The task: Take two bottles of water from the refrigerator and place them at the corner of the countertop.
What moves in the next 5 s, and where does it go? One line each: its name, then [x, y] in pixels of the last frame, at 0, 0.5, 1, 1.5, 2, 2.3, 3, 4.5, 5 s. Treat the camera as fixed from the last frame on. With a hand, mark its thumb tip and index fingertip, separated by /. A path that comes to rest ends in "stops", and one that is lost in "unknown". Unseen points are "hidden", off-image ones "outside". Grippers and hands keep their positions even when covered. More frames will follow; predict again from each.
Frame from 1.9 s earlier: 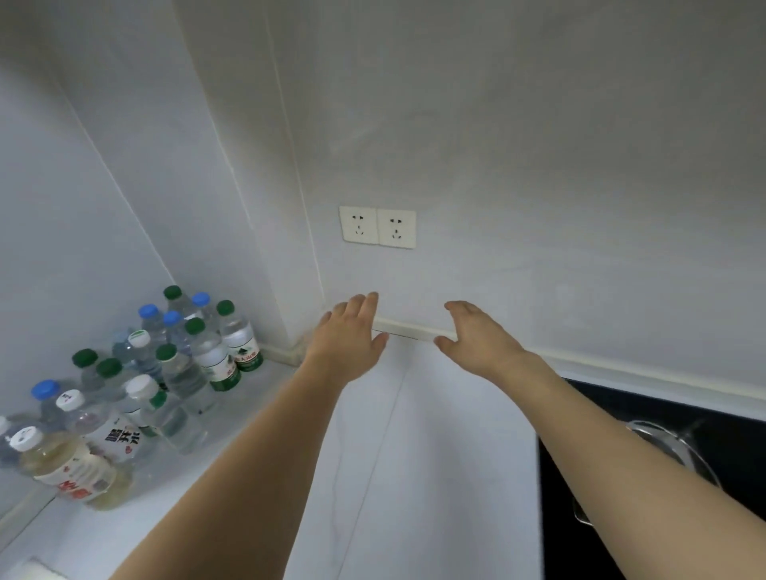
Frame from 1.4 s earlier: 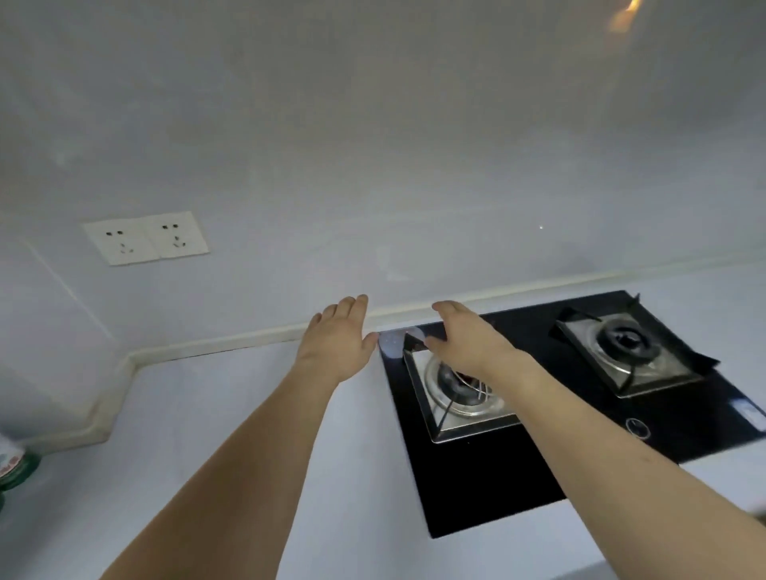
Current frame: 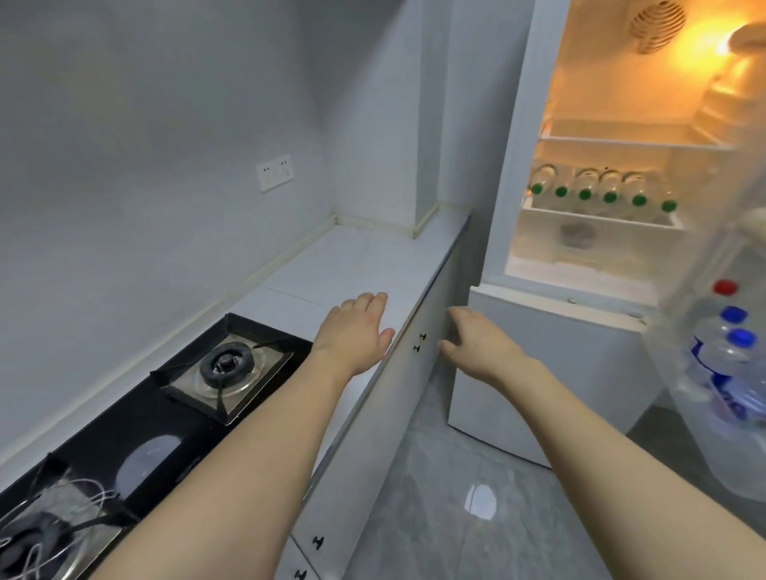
green-capped water bottle with label: [542, 179] [542, 179] [542, 179] [542, 179] [542, 179] [542, 179] [548, 180] [518, 218] [435, 244]
green-capped clear bottle without label: [565, 181] [565, 181] [565, 181] [565, 181] [565, 181] [565, 181] [571, 180] [546, 232] [467, 237]
left hand: [390, 325]/[381, 291] [468, 290]/[462, 264] [491, 235]/[491, 217] [551, 201]/[546, 194] [561, 175]/[553, 183] [555, 178]/[550, 187] [549, 184]/[552, 192] [521, 175]/[508, 185] [438, 207]/[424, 212]
right hand: [443, 339]/[450, 308] [516, 308]/[524, 283] [529, 248]/[539, 232] [569, 219]/[583, 208] [593, 192]/[592, 196] [575, 192]/[574, 199] [567, 189]/[564, 199] [561, 188]/[569, 196] [470, 208]/[483, 212]

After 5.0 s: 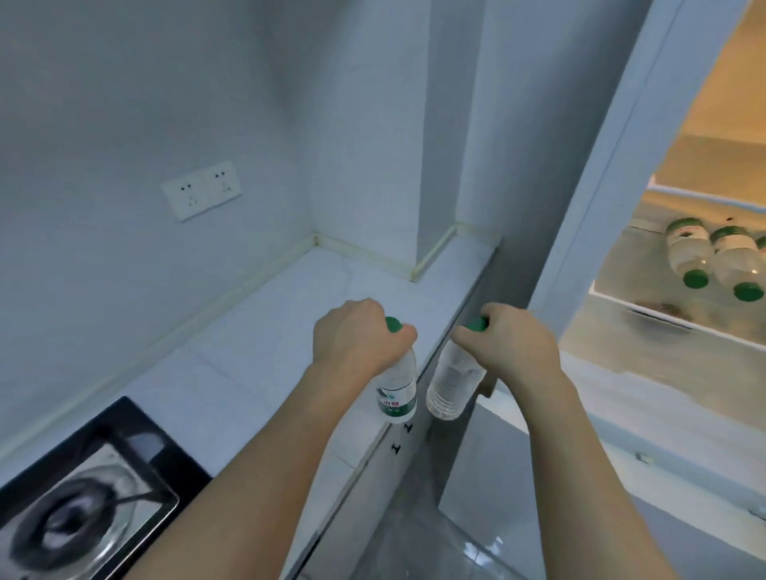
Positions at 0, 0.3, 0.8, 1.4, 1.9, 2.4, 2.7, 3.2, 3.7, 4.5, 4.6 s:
green-capped water bottle with label: [396, 377] [331, 379] [208, 499] outside hidden hidden hidden hidden hidden hidden hidden
green-capped clear bottle without label: [455, 377] [384, 371] [274, 445] outside hidden hidden hidden hidden hidden hidden hidden
left hand: [401, 324]/[373, 336] [322, 327]/[297, 346] [172, 439]/[142, 484] unknown
right hand: [463, 327]/[487, 338] [376, 327]/[402, 324] [242, 409]/[272, 389] outside unknown

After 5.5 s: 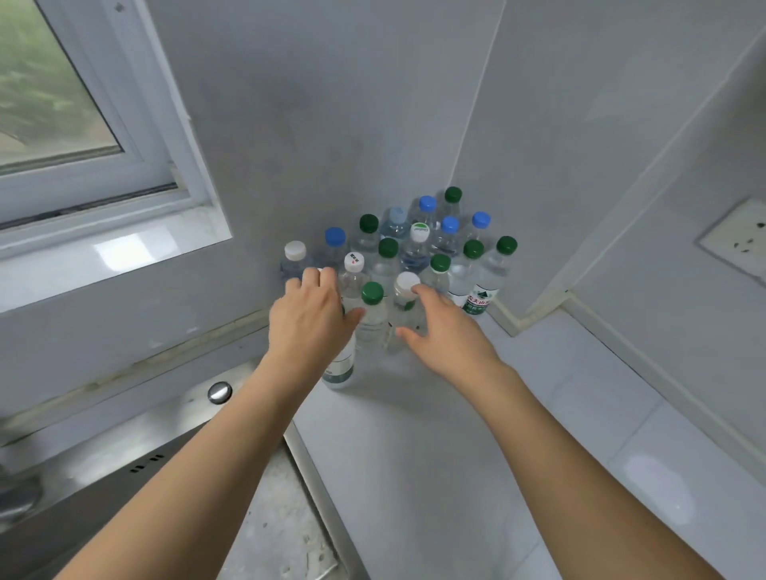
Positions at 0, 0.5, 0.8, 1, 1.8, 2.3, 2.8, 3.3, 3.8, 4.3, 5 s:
left hand: [361, 305]/[327, 283] [514, 346]/[516, 307] [675, 432]/[684, 385] outside unknown
right hand: [397, 325]/[413, 285] [568, 382]/[595, 333] [739, 496]/outside outside unknown

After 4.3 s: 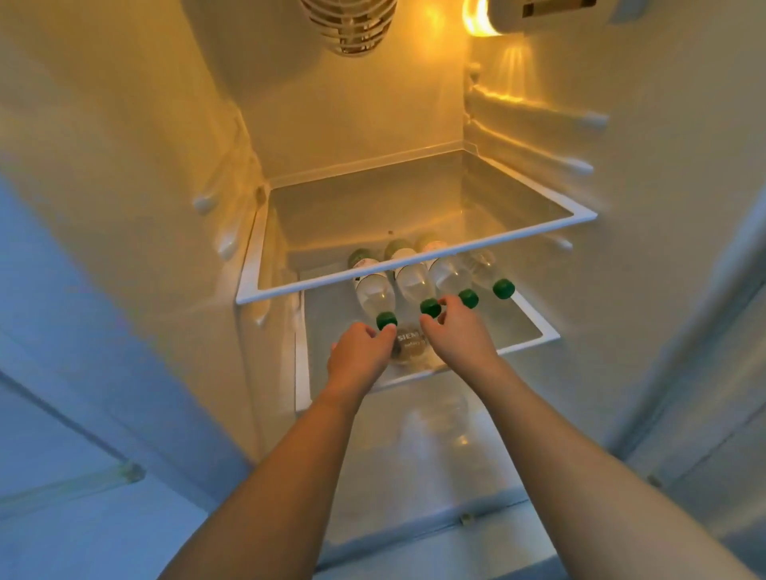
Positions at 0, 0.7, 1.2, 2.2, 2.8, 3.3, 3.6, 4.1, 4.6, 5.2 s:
green-capped water bottle with label: [373, 288] [370, 285] [370, 286] [359, 333] outside outside outside hidden hidden hidden
green-capped water bottle with label: [412, 277] [410, 274] [410, 274] [431, 321] outside outside outside hidden hidden hidden
left hand: [392, 321]/[381, 341] [382, 306]/[369, 326] [382, 306]/[369, 324] [350, 347]/[368, 366] outside outside unknown
right hand: [423, 316]/[433, 310] [414, 298]/[433, 309] [413, 295]/[432, 306] [463, 330]/[449, 359] [446, 512]/[477, 539] outside outside unknown

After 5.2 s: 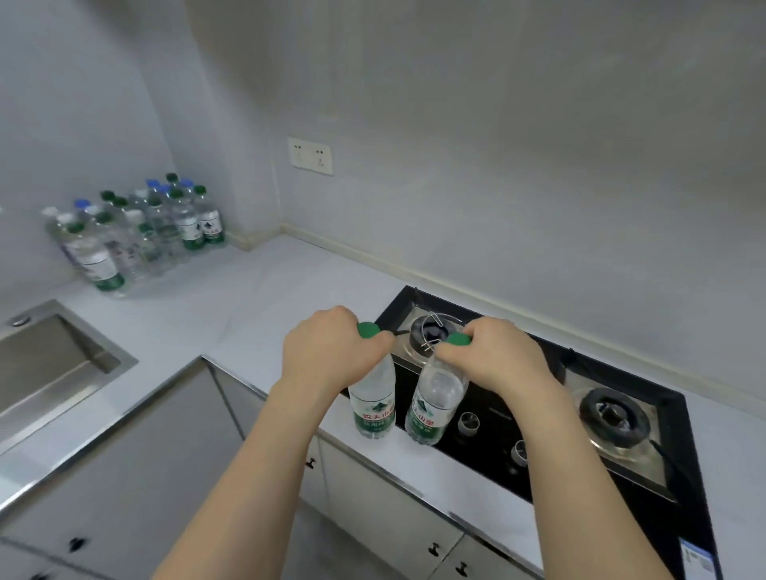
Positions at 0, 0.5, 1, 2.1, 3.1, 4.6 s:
green-capped water bottle with label: [372, 389] [284, 349] [278, 276] [179, 250] [196, 234] [195, 240]
green-capped water bottle with label: [436, 396] [340, 349] [321, 277] [213, 237] [216, 224] [212, 227]
left hand: [383, 328]/[346, 344] [275, 290]/[245, 305] [268, 232]/[245, 239] [164, 207]/[143, 211] [183, 197]/[176, 203] [180, 189]/[171, 190]
right hand: [436, 343]/[466, 357] [331, 297]/[357, 297] [314, 238]/[335, 238] [204, 202]/[217, 199] [202, 197]/[210, 194] [214, 199]/[222, 190]

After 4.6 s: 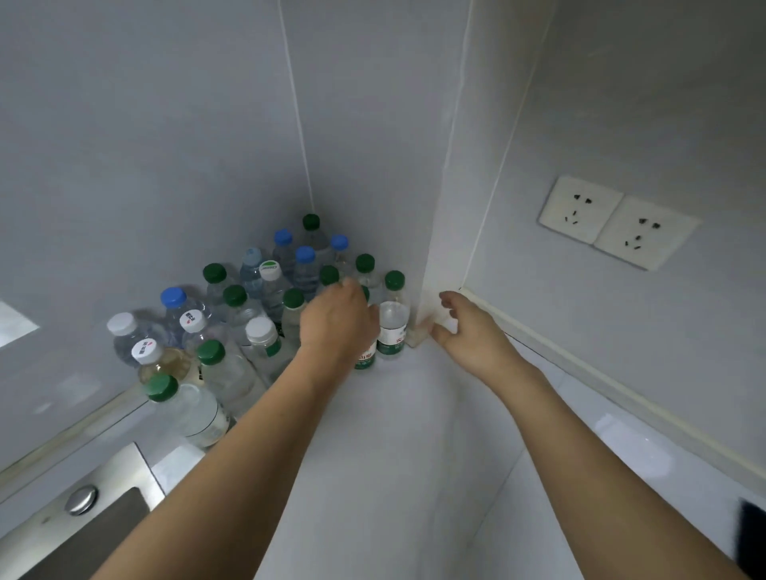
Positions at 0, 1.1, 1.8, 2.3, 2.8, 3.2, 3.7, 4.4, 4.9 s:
left hand: [371, 297]/[351, 293] outside unknown
right hand: [432, 323]/[440, 292] outside unknown

